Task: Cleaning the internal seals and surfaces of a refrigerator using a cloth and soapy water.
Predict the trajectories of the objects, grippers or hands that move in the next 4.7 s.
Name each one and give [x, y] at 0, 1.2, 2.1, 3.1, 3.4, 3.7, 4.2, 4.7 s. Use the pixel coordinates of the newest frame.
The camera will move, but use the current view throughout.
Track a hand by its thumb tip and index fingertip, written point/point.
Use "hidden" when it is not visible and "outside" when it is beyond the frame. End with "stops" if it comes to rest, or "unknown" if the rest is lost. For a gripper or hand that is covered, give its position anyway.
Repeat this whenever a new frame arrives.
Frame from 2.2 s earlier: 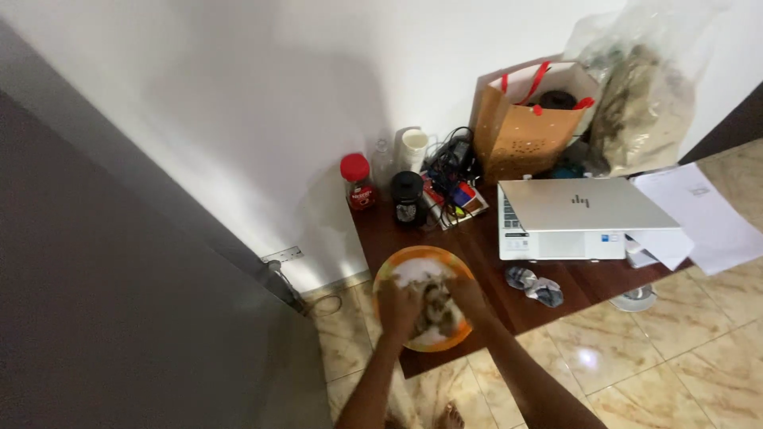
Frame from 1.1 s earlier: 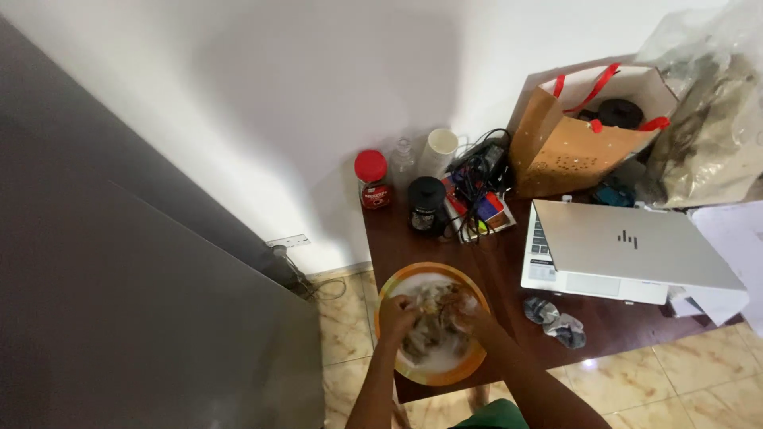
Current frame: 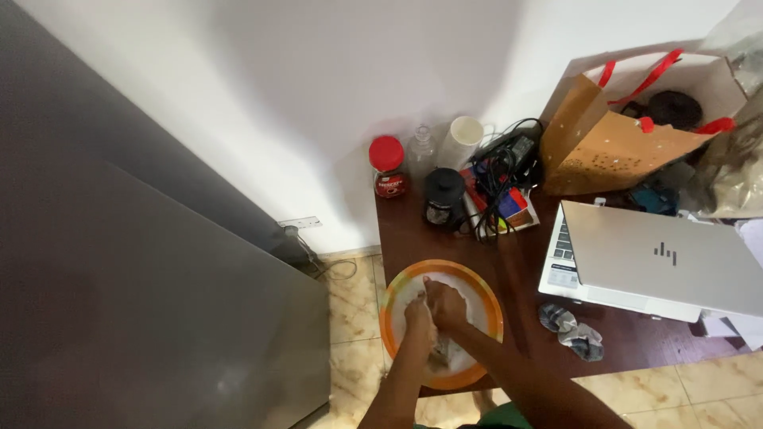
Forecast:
grey-beige cleaning cloth: [434, 331] [435, 315] [428, 321] [426, 326] [424, 326] [426, 328] [427, 306] [432, 321]
left hand: [408, 288]/[423, 294] [444, 311]/[437, 299] [404, 276]/[422, 288] [415, 282]/[426, 291] [415, 284]/[423, 291] [416, 286]/[424, 289] [429, 299]/[421, 293] [436, 336]/[434, 327]
right hand: [426, 277]/[425, 297] [438, 269]/[431, 285] [414, 310]/[422, 298] [414, 304]/[421, 313] [411, 299]/[423, 310] [416, 282]/[430, 300] [435, 296]/[440, 293] [432, 296]/[435, 293]

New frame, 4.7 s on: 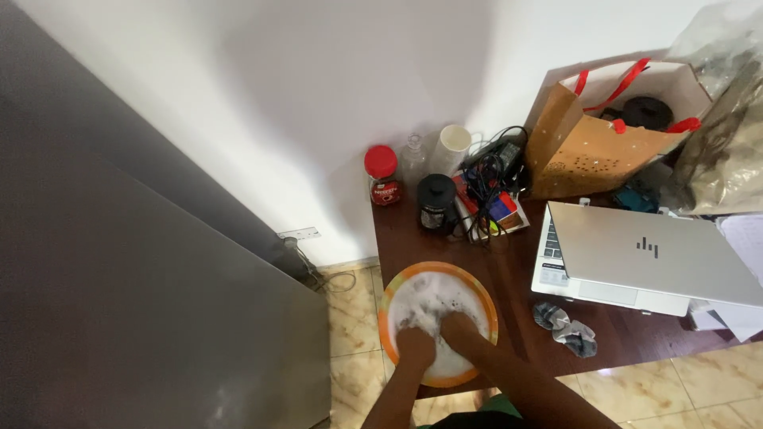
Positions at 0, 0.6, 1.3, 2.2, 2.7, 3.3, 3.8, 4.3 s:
grey-beige cleaning cloth: [430, 324] [438, 320] [422, 305] [419, 301] [420, 300] [419, 315] [420, 315] [421, 304]
left hand: [435, 339]/[433, 330] [441, 317]/[417, 280] [420, 322]/[410, 288] [410, 292]/[415, 298] [390, 287]/[404, 287] [387, 284]/[398, 289] [347, 294]/[358, 296] [400, 285]/[406, 286]
right hand: [429, 300]/[432, 297] [431, 296]/[430, 299] [435, 306]/[430, 296] [434, 300]/[434, 288] [423, 296]/[423, 283] [407, 292]/[405, 297] [411, 285]/[421, 296] [426, 286]/[424, 273]

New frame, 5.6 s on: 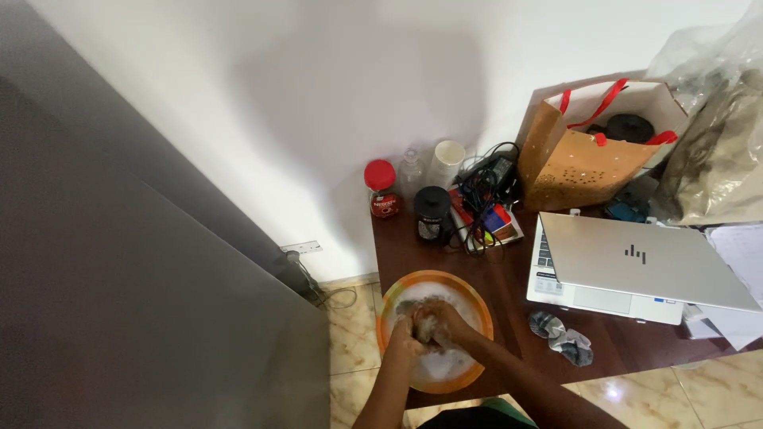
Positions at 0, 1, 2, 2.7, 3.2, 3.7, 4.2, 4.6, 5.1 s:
grey-beige cleaning cloth: [426, 327] [432, 329] [418, 343] [434, 322] [433, 324] [438, 321] [433, 323] [428, 344] [440, 336]
left hand: [415, 303]/[434, 312] [427, 294]/[433, 308] [456, 312]/[441, 305] [429, 326]/[425, 324] [430, 325]/[423, 322] [429, 315]/[425, 309] [420, 322]/[423, 310] [445, 342]/[436, 345] [445, 346]/[431, 324]
right hand: [422, 332]/[416, 321] [417, 309]/[410, 308] [424, 348]/[406, 314] [432, 330]/[426, 314] [430, 332]/[434, 318] [435, 340]/[431, 321] [434, 342]/[424, 317] [436, 346]/[421, 313] [445, 351]/[446, 340]

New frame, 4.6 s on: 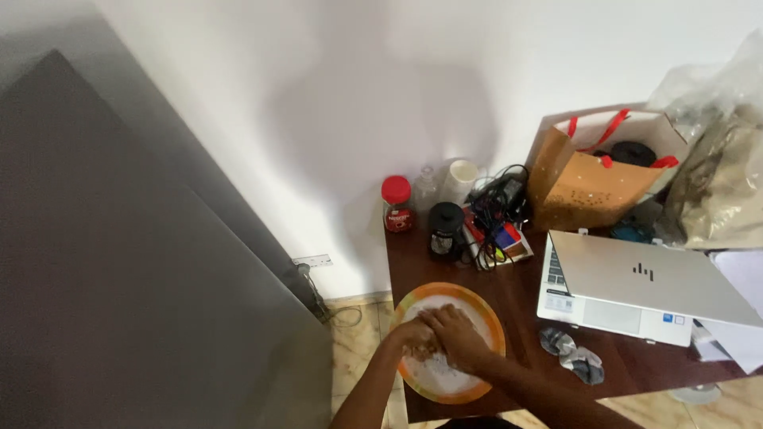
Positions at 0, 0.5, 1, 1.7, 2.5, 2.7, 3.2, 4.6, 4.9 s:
grey-beige cleaning cloth: [427, 346] [438, 338] [440, 343] [424, 381] outside outside outside outside outside
left hand: [442, 347]/[434, 350] [443, 346]/[430, 326] [442, 356]/[432, 321] [401, 375]/[426, 356] outside outside outside outside outside
right hand: [435, 345]/[422, 313] [443, 352]/[444, 343] [445, 352]/[448, 342] [465, 367]/[446, 361] outside/[366, 400] [373, 421]/[375, 397] [340, 421]/[351, 405] outside outside

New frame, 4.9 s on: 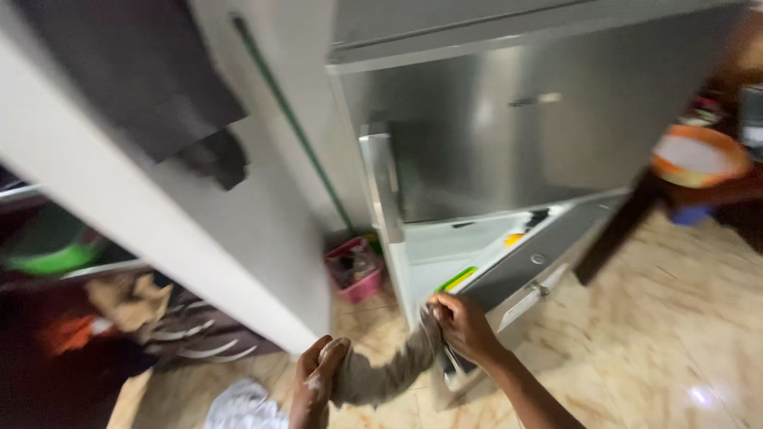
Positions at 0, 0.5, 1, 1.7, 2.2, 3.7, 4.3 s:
grey-beige cleaning cloth: [387, 372] outside outside outside outside outside outside
grey lower refrigerator door: [525, 292] [504, 355] outside outside outside [461, 420] [464, 421]
left hand: [343, 342]/[343, 358] [430, 424]/[424, 419] outside outside outside [503, 424]/[512, 418] [502, 422]/[512, 413]
right hand: [438, 305]/[434, 301] [540, 388]/[526, 374] outside outside outside outside outside

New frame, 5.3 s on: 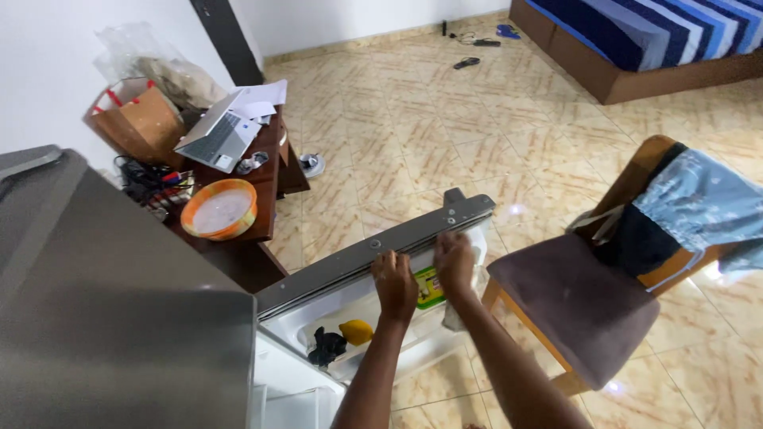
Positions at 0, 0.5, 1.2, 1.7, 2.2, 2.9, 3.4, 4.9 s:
grey-beige cleaning cloth: [458, 312] [447, 311] [429, 290] [421, 291] [414, 290] [411, 279] [391, 294] [363, 318]
grey lower refrigerator door: [381, 300] [382, 295] [377, 282] [376, 278] [370, 269] [374, 254] stops
left hand: [405, 265]/[406, 263] [358, 280]/[358, 269] [355, 280]/[353, 262] [353, 278]/[350, 266] [348, 275]/[343, 259] [330, 263]/[308, 244] [326, 258]/[306, 238] [318, 257]/[305, 247]
right hand: [437, 241]/[438, 241] [423, 239]/[424, 238] [368, 258]/[367, 259] [357, 256]/[354, 256] [347, 246]/[353, 248] [356, 238]/[359, 240] [378, 212]/[384, 215] [302, 297]/[296, 294]

